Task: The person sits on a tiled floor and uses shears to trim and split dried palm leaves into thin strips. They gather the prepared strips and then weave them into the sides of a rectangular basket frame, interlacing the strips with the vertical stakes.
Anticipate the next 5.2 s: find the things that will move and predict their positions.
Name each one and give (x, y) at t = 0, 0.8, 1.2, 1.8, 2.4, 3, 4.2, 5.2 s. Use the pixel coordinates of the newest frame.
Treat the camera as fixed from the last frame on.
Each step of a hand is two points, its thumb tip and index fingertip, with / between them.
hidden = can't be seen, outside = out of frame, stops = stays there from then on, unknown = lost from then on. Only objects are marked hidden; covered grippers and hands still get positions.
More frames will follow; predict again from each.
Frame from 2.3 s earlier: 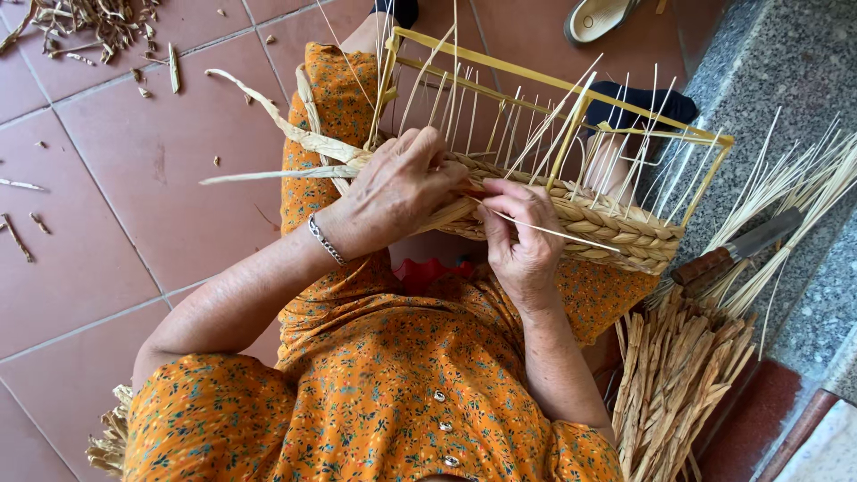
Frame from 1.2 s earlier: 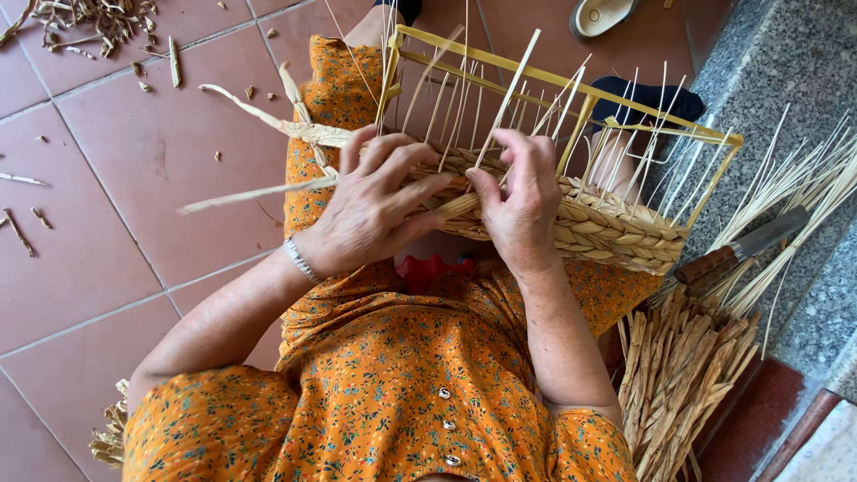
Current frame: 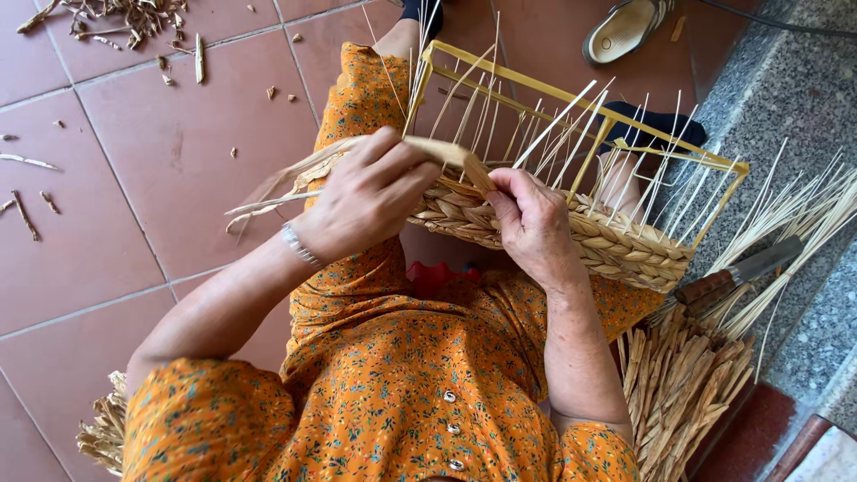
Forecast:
long dried palm strip: (348, 145) (276, 111) (206, 206) (179, 179) (251, 77) (214, 131) (259, 164) (269, 131)
dried palm strip with curled tip: (281, 181) (288, 205) (275, 177) (281, 184) (269, 107) (273, 178) (336, 229) (291, 245)
straight dried palm strip: (281, 201) (377, 171) (341, 193) (287, 225) (248, 119) (310, 117) (254, 130) (296, 164)
left hand: (415, 190)/(429, 172) (447, 208)/(457, 204) (409, 185)/(401, 172) (400, 220)/(393, 198) (391, 145)/(409, 127) (434, 179)/(434, 171) (410, 179)/(408, 138) (196, 101)/(147, 61)
right hand: (485, 192)/(488, 183) (477, 177)/(478, 179) (462, 181)/(469, 186) (469, 172)/(485, 158) (451, 211)/(451, 176) (470, 175)/(471, 172) (455, 190)/(451, 181) (454, 161)/(474, 144)

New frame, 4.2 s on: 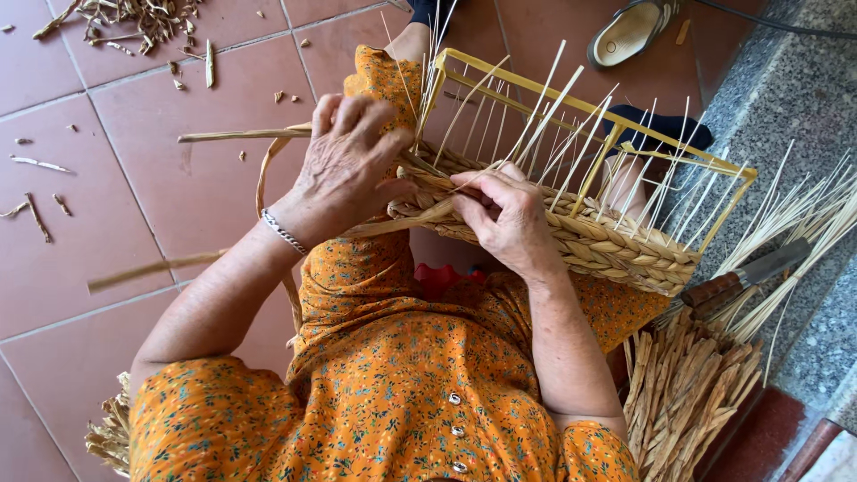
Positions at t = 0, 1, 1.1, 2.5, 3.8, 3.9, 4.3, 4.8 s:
long dried palm strip: (265, 167) (275, 135) (289, 131) (314, 112) (229, 123) (208, 113) (418, 0) (409, 9)
dried palm strip with curled tip: (341, 232) (297, 247) (303, 253) (285, 171) hidden hidden (301, 187) (367, 181)
straight dried palm strip: (261, 134) (301, 167) (305, 170) (475, 194) (222, 180) (216, 146) (443, 71) (487, 45)
left hand: (414, 182)/(412, 141) (204, 106)/(157, 68) (226, 115)/(188, 81) (423, 192)/(429, 172) (349, 177)/(356, 166) (354, 147)/(360, 132) (416, 158)/(414, 137) (429, 126)/(455, 112)
right hand: (459, 193)/(455, 184) (458, 163)/(478, 147) (460, 164)/(477, 151) (443, 171)/(440, 165) (432, 184)/(429, 160) (422, 193)/(426, 167) (445, 154)/(458, 130) (439, 155)/(437, 146)

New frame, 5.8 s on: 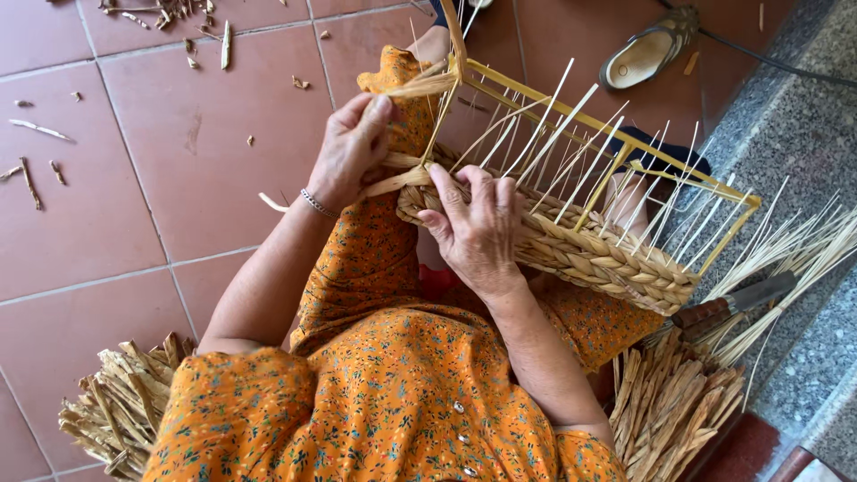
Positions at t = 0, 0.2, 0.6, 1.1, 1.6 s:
rectangular basket with yellow frame: (573, 198) (570, 197) (557, 203) (530, 209) hidden
long dried palm strip: (435, 83) (496, 67) (342, 102) (278, 60) hidden
dried palm strip with curled tip: (375, 187) (374, 185) (352, 187) (302, 172) hidden
straight dried palm strip: (395, 159) (390, 149) (352, 144) (286, 125) hidden
left hand: (384, 102)/(394, 117) (363, 85)/(374, 103) (284, 99)/(298, 108) (182, 67)/(217, 88) unknown
right hand: (420, 213)/(437, 169) (407, 210)/(429, 165) (677, 284)/(710, 280) (650, 303)/(689, 285) (639, 352)/(643, 346)

